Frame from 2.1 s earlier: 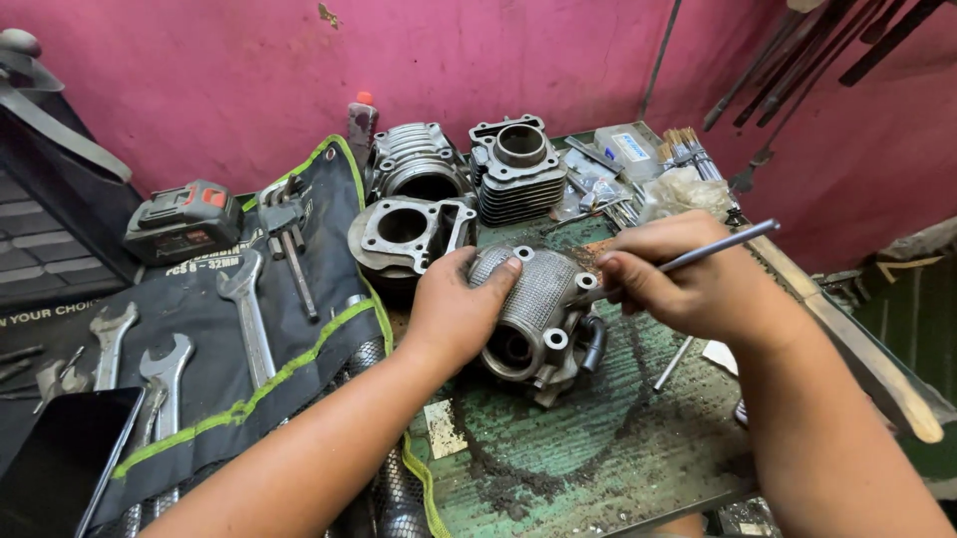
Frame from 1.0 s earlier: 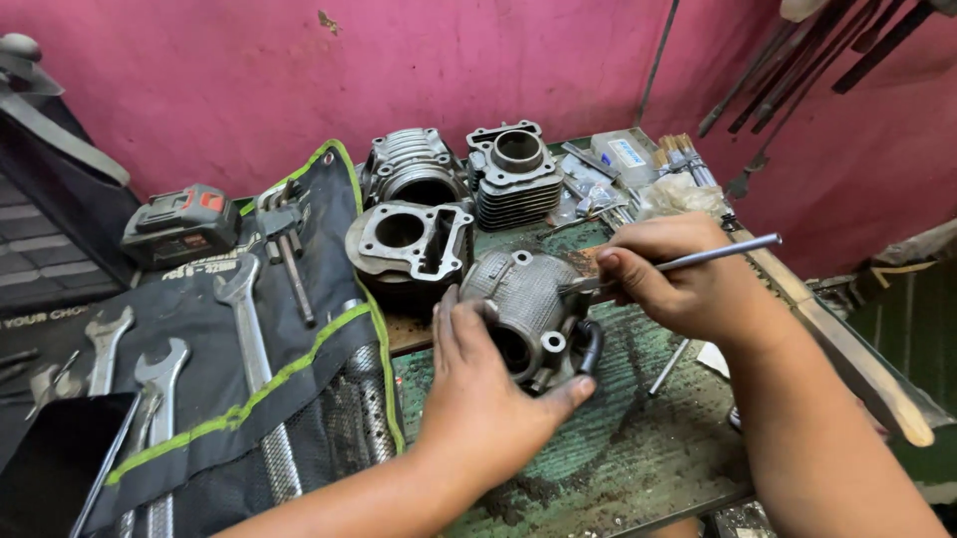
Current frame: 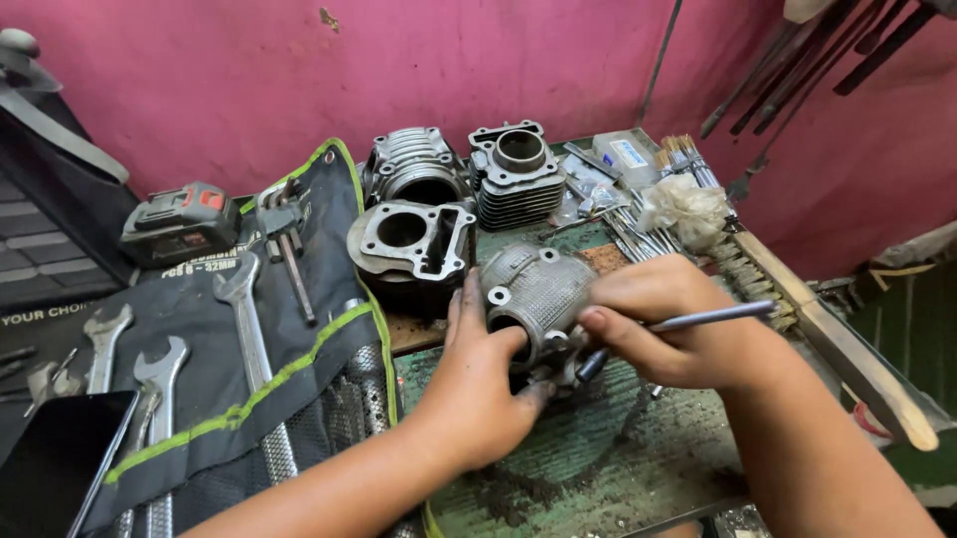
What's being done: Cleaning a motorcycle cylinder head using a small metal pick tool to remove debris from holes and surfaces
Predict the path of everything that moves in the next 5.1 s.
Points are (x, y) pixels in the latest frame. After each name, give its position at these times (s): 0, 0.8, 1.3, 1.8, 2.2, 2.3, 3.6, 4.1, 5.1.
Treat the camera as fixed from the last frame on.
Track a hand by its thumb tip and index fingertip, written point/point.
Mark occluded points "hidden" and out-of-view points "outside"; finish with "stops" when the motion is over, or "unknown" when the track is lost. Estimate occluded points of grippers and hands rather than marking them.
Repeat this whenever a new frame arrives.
grey metal motorcycle cylinder head: (541, 311) (554, 313) (555, 311) (555, 315) (555, 314) (552, 310) (573, 325) stops
thin silver-handled pick tool: (664, 326) (637, 326) (638, 343) (678, 337) (678, 346) (618, 365) (668, 337) (646, 338) (663, 331)
left hand: (548, 389)/(531, 363) (504, 370)/(517, 335) (545, 411)/(532, 292) (545, 405)/(528, 297) (550, 405)/(521, 308) (567, 396)/(523, 308) (525, 371)/(524, 310) (560, 377)/(531, 309) (545, 368)/(531, 288)
right hand: (585, 322)/(621, 340) (568, 346)/(596, 349) (570, 365)/(570, 354) (586, 353)/(587, 334) (582, 372)/(573, 346) (550, 383)/(551, 364) (585, 361)/(579, 342) (574, 370)/(569, 347) (592, 345)/(566, 334)

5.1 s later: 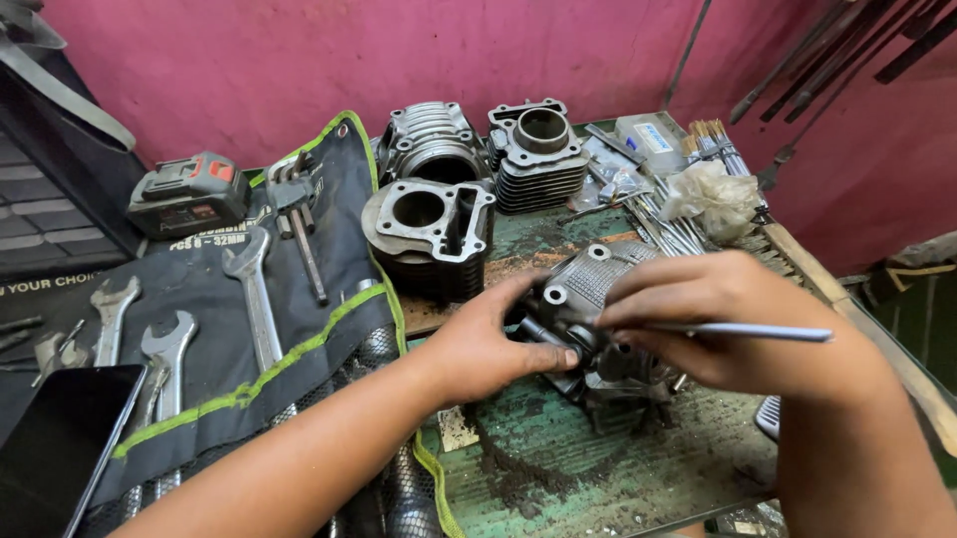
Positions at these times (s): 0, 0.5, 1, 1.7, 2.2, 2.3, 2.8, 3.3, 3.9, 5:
thin silver-handled pick tool: (706, 329) (662, 332) (644, 316) (634, 300) (775, 371) (767, 358) (715, 361) (739, 357) (796, 346) (651, 352)
left hand: (570, 361)/(553, 277) (577, 365)/(555, 262) (585, 363)/(555, 266) (580, 362)/(555, 281) (578, 362)/(554, 271) (577, 360)/(553, 271) (571, 405)/(557, 261) (559, 383)/(554, 343) (585, 360)/(549, 321) (573, 352)/(554, 315)
right hand: (626, 341)/(597, 328) (589, 339)/(586, 337) (583, 331)/(581, 318) (583, 321)/(583, 313) (669, 389)/(660, 372) (671, 410)/(663, 394) (638, 375)/(624, 372) (665, 371)/(639, 370) (727, 340)/(672, 333) (598, 367)/(642, 352)

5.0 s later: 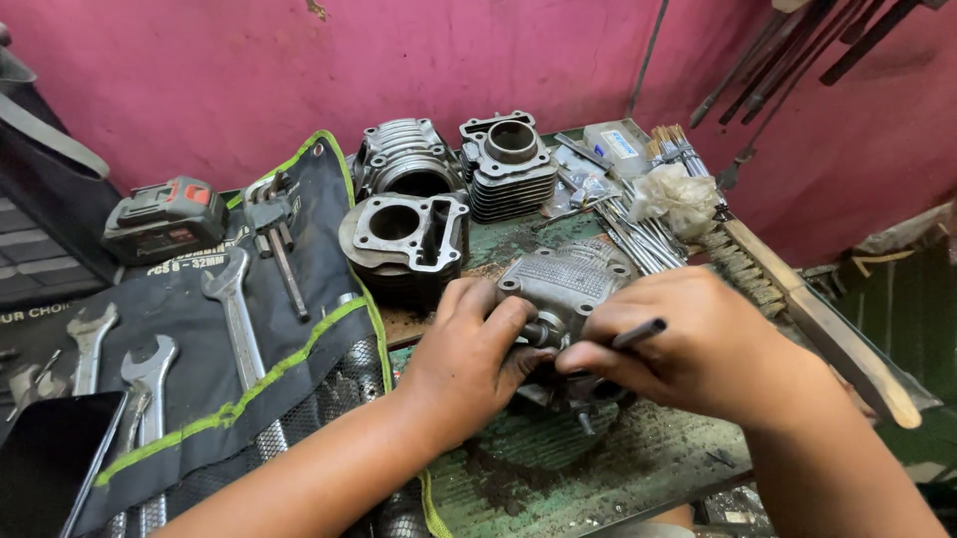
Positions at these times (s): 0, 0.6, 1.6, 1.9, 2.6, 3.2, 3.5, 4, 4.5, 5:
thin silver-handled pick tool: (613, 345) (649, 350) (667, 335) (656, 345) (669, 331) (683, 324) (673, 322) (676, 314) (653, 342) (657, 345)
left hand: (546, 352)/(526, 317) (544, 341)/(517, 314) (534, 326)/(505, 303) stops
right hand: (565, 362)/(606, 345) (581, 380)/(603, 357) (595, 352)/(599, 337) (587, 355)/(591, 339) (606, 329)/(615, 321) (608, 327)/(605, 331) (610, 316)/(623, 320) (611, 317)/(615, 317) (588, 345)/(592, 341) (589, 348)/(591, 339)

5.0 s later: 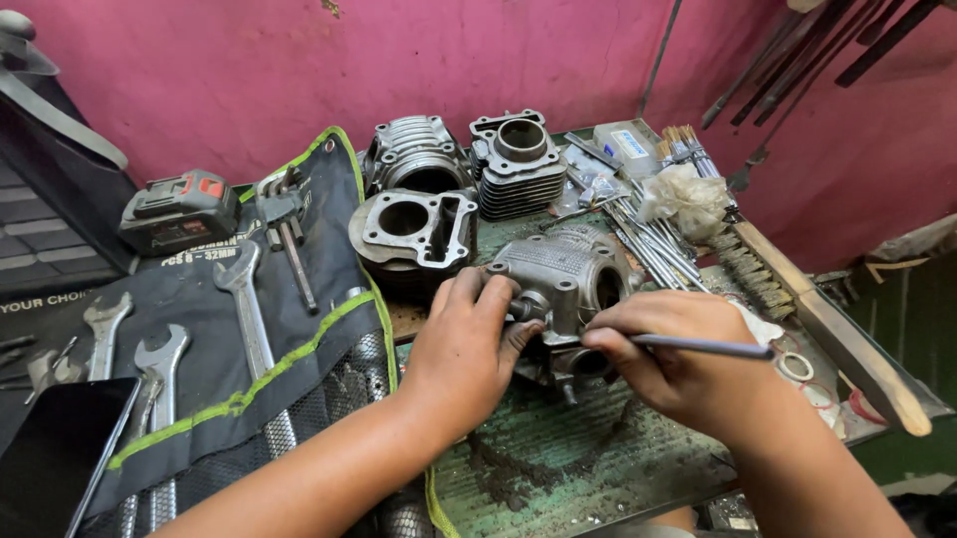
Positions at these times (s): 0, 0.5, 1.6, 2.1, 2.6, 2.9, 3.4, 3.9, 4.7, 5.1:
thin silver-handled pick tool: (661, 341) (685, 337) (683, 331) (679, 324) (696, 316) (685, 333) (694, 341) (708, 346) (732, 305) (710, 339)
left hand: (539, 325)/(512, 302) (538, 327)/(510, 302) (535, 326)/(513, 300) (541, 328)/(515, 304) (541, 329)/(512, 307) (541, 330)/(512, 305) (544, 334)/(516, 305) (537, 330)/(529, 295) (509, 299)/(514, 275) (608, 423)/(490, 256)
right hand: (592, 343)/(595, 334) (612, 332)/(610, 337) (607, 328)/(609, 324) (611, 323)/(621, 327) (627, 319)/(625, 319) (612, 339)/(606, 334) (617, 329)/(618, 343) (623, 342)/(608, 335) (650, 303)/(634, 317) (623, 342)/(609, 321)

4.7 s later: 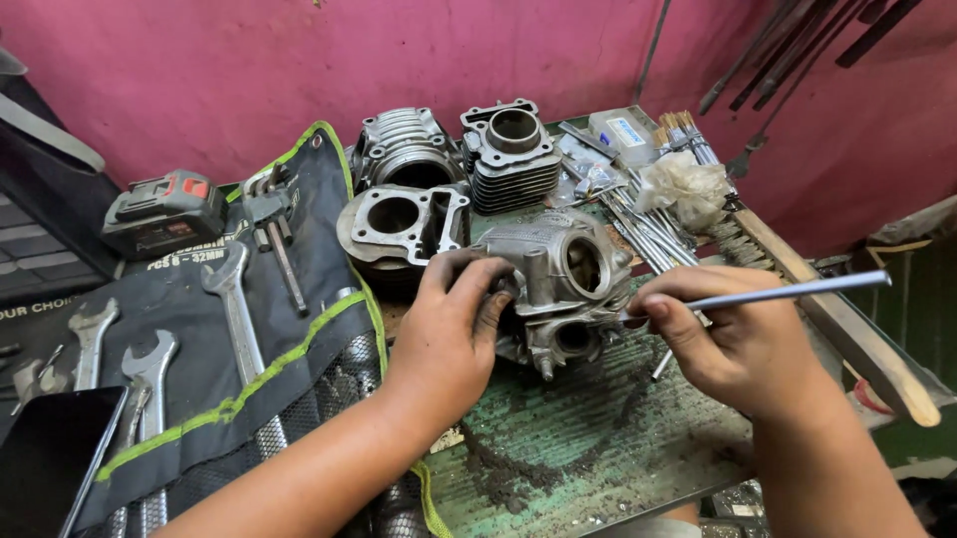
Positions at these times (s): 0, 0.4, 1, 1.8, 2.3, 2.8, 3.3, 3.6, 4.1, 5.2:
thin silver-handled pick tool: (736, 299) (713, 336) (725, 321) (711, 315) (713, 263) (688, 241) (660, 240) (710, 257) (720, 328) (713, 370)
left hand: (504, 296)/(509, 271) (608, 422)/(484, 251) (559, 381)/(509, 269) (560, 328)/(486, 211) (560, 301)/(487, 206) (560, 306)/(488, 209) (552, 300)/(488, 210) (596, 389)/(518, 250) (564, 366)/(543, 250) (549, 314)/(532, 222)
right hand: (650, 299)/(634, 313) (622, 340)/(608, 317) (637, 331)/(617, 317) (612, 316)/(590, 290) (613, 270)/(610, 270) (580, 268)/(573, 256) (567, 261)/(558, 252) (601, 272)/(591, 266) (617, 315)/(619, 316) (631, 332)/(603, 317)

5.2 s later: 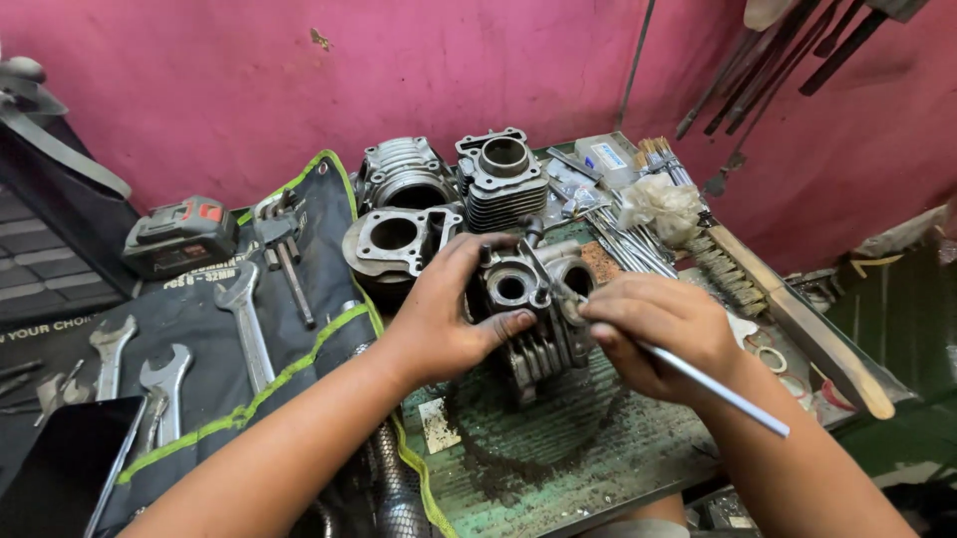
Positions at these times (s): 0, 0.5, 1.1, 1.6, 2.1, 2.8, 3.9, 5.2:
thin silver-handled pick tool: (670, 359) (665, 356) (631, 366) (638, 371) (684, 371) (630, 380) (647, 407) (637, 184)
left hand: (533, 318)/(517, 237) (531, 317)/(513, 238) (527, 318)/(510, 236) (530, 311)/(496, 230) (552, 387)/(506, 264) (534, 391)/(505, 286) (526, 388)/(507, 285) (524, 386)/(499, 268)
right hand: (600, 328)/(578, 317) (596, 330)/(577, 314) (573, 328)/(564, 324) (579, 330)/(574, 335) (615, 351)/(602, 362) (570, 343)/(575, 347) (559, 382)/(599, 397) (574, 231)/(571, 235)

